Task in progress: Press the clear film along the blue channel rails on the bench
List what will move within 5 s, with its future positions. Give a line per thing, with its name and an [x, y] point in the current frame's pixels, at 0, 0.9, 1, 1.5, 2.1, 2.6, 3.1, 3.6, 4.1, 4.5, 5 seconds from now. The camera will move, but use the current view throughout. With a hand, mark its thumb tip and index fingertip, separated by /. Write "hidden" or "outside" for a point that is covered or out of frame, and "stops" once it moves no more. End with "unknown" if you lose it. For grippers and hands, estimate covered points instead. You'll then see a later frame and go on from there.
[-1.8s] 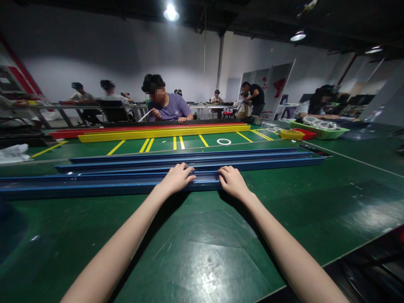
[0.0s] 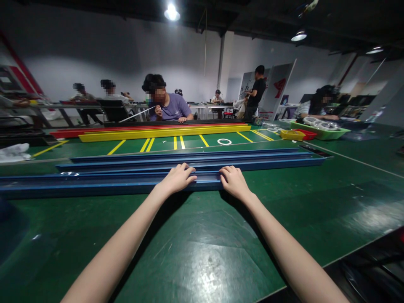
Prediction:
left hand: [196, 177]/[195, 172] [191, 180]/[193, 173] [190, 181]/[193, 173] [199, 180]/[199, 179] [210, 187]/[205, 179] [206, 184]/[203, 179] [205, 183]/[197, 179] [203, 183]/[195, 182] stops
right hand: [221, 176]/[219, 174] [238, 167]/[232, 167] [237, 167]/[233, 167] [228, 174]/[230, 178] [230, 173]/[231, 177] [229, 176]/[230, 179] stops

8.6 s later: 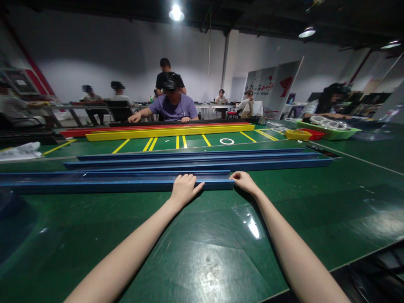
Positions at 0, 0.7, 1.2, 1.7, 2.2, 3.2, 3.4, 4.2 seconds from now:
long blue channel rail lined with clear film: [115, 182] [115, 182] [115, 182] [115, 182] [115, 182] [104, 181] stops
right hand: [232, 180]/[230, 181] [228, 177]/[230, 181] [228, 179]/[230, 181] [228, 178]/[230, 181] [228, 177]/[231, 181] [217, 171]/[220, 179] [210, 173]/[214, 179] [204, 174]/[207, 179]

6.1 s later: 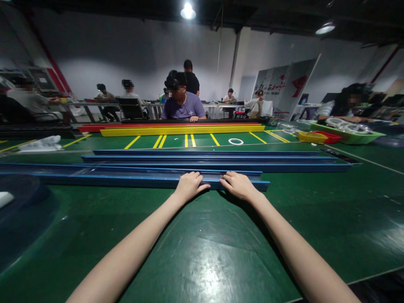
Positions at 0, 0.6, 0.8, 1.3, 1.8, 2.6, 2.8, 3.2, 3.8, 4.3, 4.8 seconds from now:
long blue channel rail lined with clear film: [136, 177] [137, 176] [137, 176] [137, 177] [137, 177] [136, 177] [136, 177] [137, 177] [137, 177] [146, 178] [150, 179]
right hand: [221, 180]/[223, 183] [220, 180]/[224, 183] [220, 180]/[224, 183] [220, 180]/[224, 183] [220, 180]/[224, 183] [220, 180]/[225, 182] [219, 175]/[223, 179] [215, 169]/[220, 177] [213, 169]/[218, 177] [227, 170]/[230, 178] [239, 169]/[242, 178]

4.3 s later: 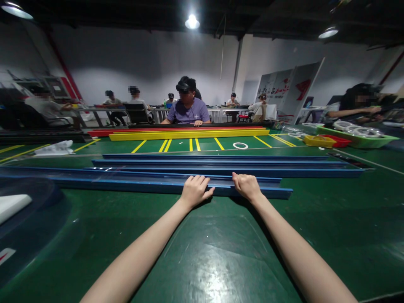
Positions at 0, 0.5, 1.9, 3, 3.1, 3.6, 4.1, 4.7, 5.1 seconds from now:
long blue channel rail lined with clear film: [153, 183] [157, 183] [158, 183] [157, 183] [157, 183] [158, 183] [167, 184] [176, 184] [176, 184]
right hand: [232, 175]/[236, 183] [245, 174]/[248, 184] [243, 175]/[246, 184] [220, 177]/[223, 183] [216, 179]/[219, 184] [213, 177]/[219, 183] [221, 178]/[227, 183] [239, 176]/[244, 186] [239, 176]/[244, 186]

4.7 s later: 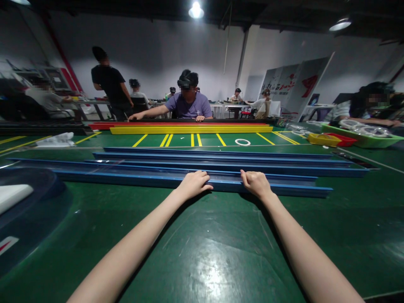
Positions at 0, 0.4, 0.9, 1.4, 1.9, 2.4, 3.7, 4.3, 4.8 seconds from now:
long blue channel rail lined with clear film: [177, 178] [177, 179] [177, 179] [177, 179] [177, 180] [178, 179] [190, 180] stops
right hand: [241, 173]/[245, 182] [241, 172]/[245, 182] [240, 173]/[244, 182] [240, 173]/[243, 182] [236, 175]/[240, 183] [218, 172]/[221, 179] [243, 174]/[246, 182] [247, 174]/[250, 183] [246, 173]/[249, 182]

